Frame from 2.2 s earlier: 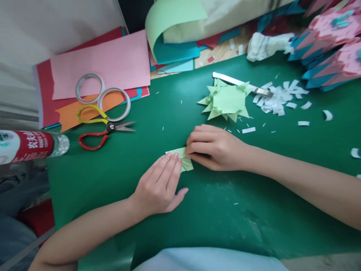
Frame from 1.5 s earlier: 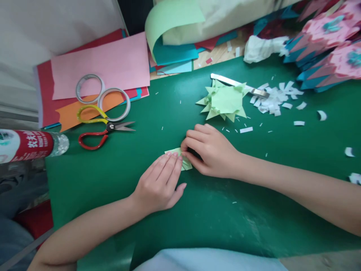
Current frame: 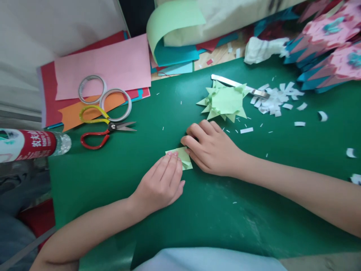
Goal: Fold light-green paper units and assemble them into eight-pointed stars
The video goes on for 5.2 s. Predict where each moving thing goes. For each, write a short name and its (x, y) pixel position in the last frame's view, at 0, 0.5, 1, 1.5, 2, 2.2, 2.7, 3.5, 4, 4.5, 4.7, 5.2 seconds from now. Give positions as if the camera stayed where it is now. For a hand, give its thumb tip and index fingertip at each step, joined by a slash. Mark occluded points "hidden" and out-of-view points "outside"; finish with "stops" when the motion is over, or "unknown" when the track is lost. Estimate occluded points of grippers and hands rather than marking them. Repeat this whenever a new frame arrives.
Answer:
left hand: (184, 180)/(180, 159) (180, 175)/(179, 154) (178, 177)/(179, 158) (174, 167)/(179, 158) stops
right hand: (186, 147)/(186, 144) (183, 154)/(190, 152) (183, 155)/(188, 153) (186, 150)/(190, 154) (188, 159)/(192, 161) (188, 160)/(192, 162) (188, 162)/(190, 162) (189, 163)/(191, 163) (187, 161)/(187, 159) (185, 161)/(191, 161) (187, 162)/(197, 163) (190, 163)/(208, 167)

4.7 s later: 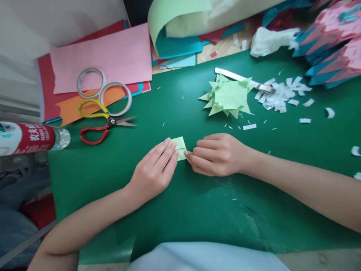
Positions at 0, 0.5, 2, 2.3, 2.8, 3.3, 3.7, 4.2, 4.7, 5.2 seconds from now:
small folded light-green paper unit: (176, 151) (177, 150) (179, 157) (180, 159) (180, 159) (181, 159) (181, 159) (181, 159) (181, 158) (178, 158)
left hand: (171, 161)/(178, 152) (172, 161)/(179, 153) (176, 166)/(179, 156) (177, 168)/(181, 158) (177, 168)/(181, 159) (176, 169)/(184, 158) (176, 168)/(183, 156) (178, 168)/(182, 158) (178, 167)/(181, 158) (173, 170)/(181, 157)
right hand: (187, 158)/(198, 159) (191, 159)/(209, 163) (188, 154)/(190, 155) (191, 153)/(190, 154) (185, 147)/(187, 151) (182, 147)/(187, 150) (183, 148)/(187, 150) (187, 146)/(186, 144) (183, 150)/(184, 144) (185, 148)/(188, 146)

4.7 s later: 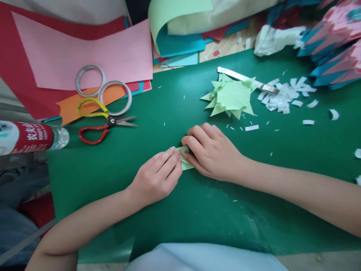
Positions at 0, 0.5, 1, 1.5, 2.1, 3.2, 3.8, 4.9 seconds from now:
small folded light-green paper unit: (182, 159) (179, 159) (177, 157) (177, 156) (176, 154) (175, 154) (175, 155) (180, 160)
right hand: (184, 151)/(185, 145) (186, 149)/(189, 147) (184, 154)/(186, 147) (184, 152)/(187, 151) (187, 152)/(187, 153) (190, 160)/(187, 160) (187, 158)/(190, 158) (185, 159)/(182, 150)

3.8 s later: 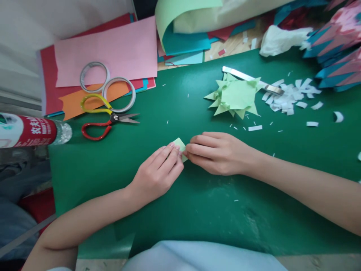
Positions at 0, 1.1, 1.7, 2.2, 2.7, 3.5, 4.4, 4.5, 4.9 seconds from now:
small folded light-green paper unit: (178, 153) (182, 158) stops
left hand: (177, 163)/(182, 156) (179, 168)/(189, 162) (180, 168)/(185, 162) (178, 166)/(183, 160) stops
right hand: (189, 157)/(192, 156) (188, 157)/(185, 149) (193, 159)/(190, 157) (193, 157)/(190, 156) (185, 148)/(188, 147) (182, 148)/(189, 147) (185, 150)/(187, 144) (187, 146)/(186, 143) (185, 150)/(186, 145)

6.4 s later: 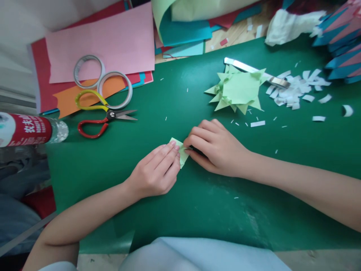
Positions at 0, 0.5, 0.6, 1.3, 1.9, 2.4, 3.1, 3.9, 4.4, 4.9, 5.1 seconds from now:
small folded light-green paper unit: (177, 153) (177, 153) (177, 153) (176, 153) (177, 153) (177, 153) (178, 153) (178, 153) (177, 153) (172, 156) (169, 150)
left hand: (176, 167)/(181, 156) (176, 170)/(181, 155) (177, 169)/(182, 155) (175, 166)/(184, 154) (178, 164)/(181, 153) (178, 163)/(182, 154) (177, 164)/(181, 155) (176, 163)/(178, 157) (180, 164)/(177, 140) (179, 155)/(173, 155) (175, 147)/(170, 151)
right hand: (186, 148)/(188, 147) (187, 149)/(184, 148) (189, 147)/(184, 148) (191, 154)/(190, 155) (190, 152)/(183, 151) (191, 155)/(192, 152) (191, 152)/(199, 152) (193, 150)/(196, 148) (183, 152)/(189, 148) (183, 154)/(184, 152) (176, 149)/(178, 143)

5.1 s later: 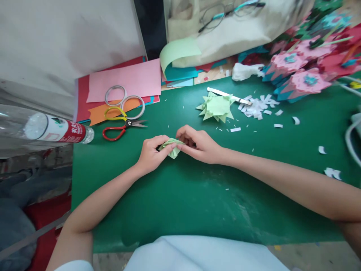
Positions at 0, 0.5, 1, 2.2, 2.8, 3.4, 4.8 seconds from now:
small folded light-green paper unit: (172, 148) (168, 142) (169, 139) (168, 134) (169, 128) (165, 132) (167, 140)
left hand: (176, 144)/(173, 149) (168, 137)/(161, 145) (164, 134)/(162, 146) (165, 135)/(166, 141) (167, 134)/(169, 140) (166, 130)/(160, 132) (170, 137)/(165, 134)
right hand: (177, 146)/(178, 142) (170, 139)/(180, 140) (170, 131)/(180, 137) (173, 129)/(177, 136) (171, 131)/(171, 132) (172, 132)/(169, 120) (170, 135)/(171, 134)

